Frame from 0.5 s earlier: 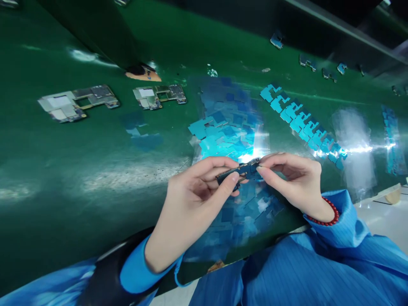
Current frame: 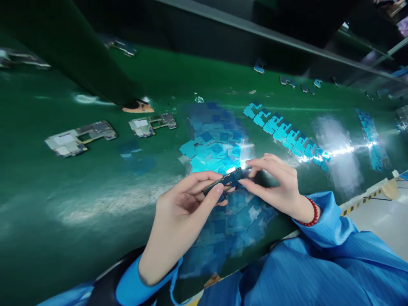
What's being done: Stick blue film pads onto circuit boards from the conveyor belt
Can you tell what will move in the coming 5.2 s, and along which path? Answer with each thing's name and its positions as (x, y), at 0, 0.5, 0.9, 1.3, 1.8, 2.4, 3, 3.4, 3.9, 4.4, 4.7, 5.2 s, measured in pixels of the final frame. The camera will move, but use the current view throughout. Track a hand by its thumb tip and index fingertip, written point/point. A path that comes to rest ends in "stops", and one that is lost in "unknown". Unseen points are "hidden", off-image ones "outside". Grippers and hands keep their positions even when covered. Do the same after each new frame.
circuit board with blue film: (228, 181) (215, 193) (225, 73) (278, 88) stops
circuit board: (22, 59) (22, 59) (22, 59) (22, 59) (22, 59) (22, 59) (22, 59) (22, 59) (22, 59) (22, 59) (22, 59) (149, 64)
blue film pad: hidden hidden hidden hidden (219, 167) (216, 172) (207, 166) (212, 163) (192, 169) (201, 157) (172, 39) hidden
left hand: (230, 185)/(224, 180) (227, 182)/(219, 170) (192, 171)/(201, 165) (166, 164)/(166, 176) (203, 166)/(203, 175) (210, 169)/(210, 165) (199, 162)/(193, 167) (187, 169)/(178, 151) (191, 173)/(184, 178) (184, 165)/(172, 160) (178, 166)/(173, 149) (186, 173)/(187, 157)
right hand: (244, 180)/(245, 168) (240, 185)/(241, 182) (235, 72)/(235, 75) (230, 180)/(218, 150) (236, 175)/(228, 164) (231, 179)/(221, 171) (238, 196)/(223, 202) (226, 162)/(225, 165) (206, 167)/(208, 170) (214, 156)/(225, 155) (185, 48)/(193, 60) (160, 67)/(162, 54)

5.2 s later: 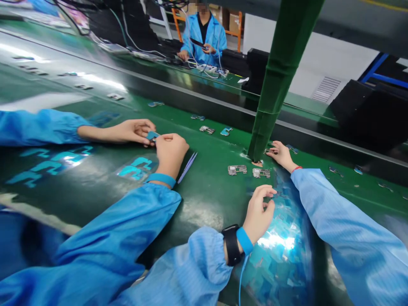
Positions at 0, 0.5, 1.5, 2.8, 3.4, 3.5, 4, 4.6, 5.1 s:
circuit board: (272, 150) (292, 185) (297, 210) (301, 215) stops
blue film pad: hidden hidden (311, 211) (301, 213) stops
left hand: (270, 205)/(276, 196) (280, 195)/(280, 186) (291, 215)/(289, 205) (294, 230)/(300, 213) (294, 230)/(298, 213) (296, 231)/(297, 214) (294, 230)/(294, 215) (293, 222)/(291, 217) (296, 227)/(291, 223)
right hand: (268, 149)/(270, 144) (293, 190)/(302, 171) (319, 221)/(320, 222) (311, 227)/(314, 225) (310, 227)/(313, 224) (310, 227)/(313, 225) (309, 228)/(312, 225) (306, 229)/(309, 227) (303, 231)/(304, 230)

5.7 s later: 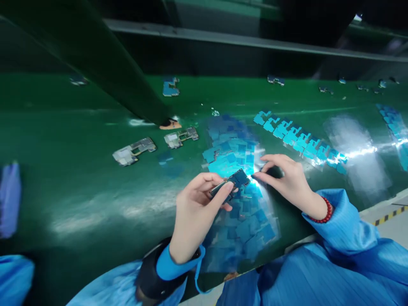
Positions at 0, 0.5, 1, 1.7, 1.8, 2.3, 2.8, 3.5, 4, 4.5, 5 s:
circuit board: (232, 183) (239, 182) (278, 102) stops
circuit board: (78, 81) (78, 81) (78, 81) (78, 81) (78, 81) (78, 81) (78, 81) (78, 81) (78, 81) (194, 92) (188, 100)
blue film pad: (234, 181) (233, 194) (232, 92) (232, 92) (232, 92) (232, 92) (232, 92) hidden hidden hidden hidden
blue film pad: hidden hidden hidden hidden (224, 168) (234, 181) (234, 186) (239, 180) (224, 113) (208, 98) (188, 79)
left hand: (236, 183)/(224, 187) (236, 181)/(227, 172) (197, 169)/(202, 176) (211, 163)/(217, 180) (219, 168)/(219, 180) (229, 179)/(234, 180) (217, 166)/(224, 173) (227, 179)/(230, 183) (207, 167)/(212, 157) (208, 170)/(212, 159) (213, 167)/(210, 154)
right hand: (256, 176)/(258, 165) (250, 175)/(258, 185) (239, 105)/(241, 108) (250, 182)/(242, 170) (248, 195)/(238, 180) (245, 182)/(241, 174) (248, 194)/(240, 198) (251, 179)/(252, 174) (229, 103)/(236, 108) (198, 84)/(199, 78) (200, 103)/(206, 81)

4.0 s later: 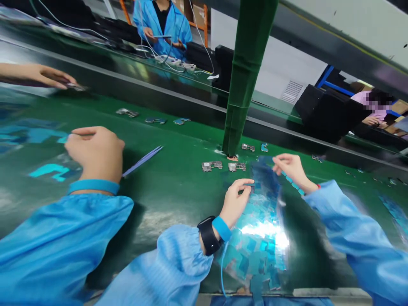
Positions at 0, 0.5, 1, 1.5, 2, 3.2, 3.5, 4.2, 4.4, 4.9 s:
circuit board: (248, 147) (250, 147) (260, 152) (271, 196) (270, 196) (275, 194) stops
blue film pad: (266, 162) (262, 152) (258, 143) (285, 188) (275, 199) (272, 200) stops
left hand: (251, 188)/(255, 183) (249, 191)/(253, 185) (257, 187)/(255, 180) (269, 198)/(266, 198) (265, 196)/(263, 189) (269, 206)/(270, 193) stops
right hand: (272, 157)/(273, 161) (251, 143)/(252, 141) (259, 153)/(264, 145) (297, 192)/(296, 192) (287, 201)/(288, 200) (283, 201)/(286, 201) stops

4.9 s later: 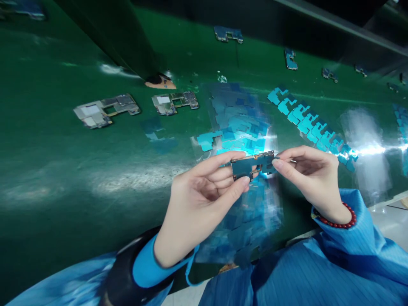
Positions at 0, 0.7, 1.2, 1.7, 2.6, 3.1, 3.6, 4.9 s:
circuit board: (253, 166) (254, 166) (254, 166) (254, 165) (251, 168) (260, 167) (270, 170) (285, 56)
blue film pad: (252, 165) (252, 165) (252, 165) (252, 165) (251, 168) (260, 168) (270, 171) (285, 56)
left hand: (251, 181)/(247, 156) (242, 184)/(246, 155) (244, 181)/(250, 155) (252, 177)/(248, 156) (250, 172)/(242, 164) (253, 174)/(244, 167) (258, 176)/(245, 168) (186, 140)/(185, 156)
right hand: (273, 163)/(277, 163) (273, 163)/(277, 162) (273, 162)/(277, 162) (272, 163)/(276, 163) (268, 169)/(271, 168) (269, 167)/(270, 168) (261, 172)/(269, 152) (249, 177)/(245, 136)

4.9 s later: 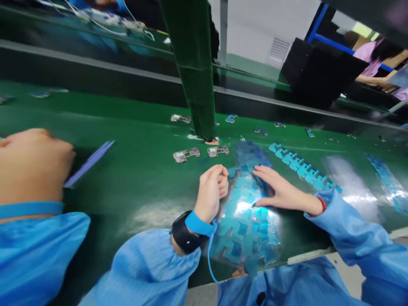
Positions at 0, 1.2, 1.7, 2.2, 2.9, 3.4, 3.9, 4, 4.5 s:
blue film pad: hidden (257, 200) (252, 200) (249, 196) (252, 199) (269, 188) (263, 190) (263, 189) (287, 175)
clear backing sheet with blue pads: (247, 212) (255, 189) (253, 183) (251, 184) (253, 187) (255, 206) stops
left hand: (228, 168)/(225, 177) (257, 188)/(260, 192) (253, 181)/(260, 186) (246, 174)/(253, 179) (252, 177)/(257, 182) (246, 185)/(238, 178) (257, 190)/(252, 201) (257, 190)/(254, 199) (237, 141)/(233, 138)
right hand: (257, 199)/(254, 171) (273, 186)/(273, 173) (267, 198)/(260, 193) (263, 201)/(259, 201) (268, 199)/(263, 200) (278, 183)/(277, 180) (272, 187)/(273, 189) (275, 186)/(276, 190) (301, 181)/(301, 181)

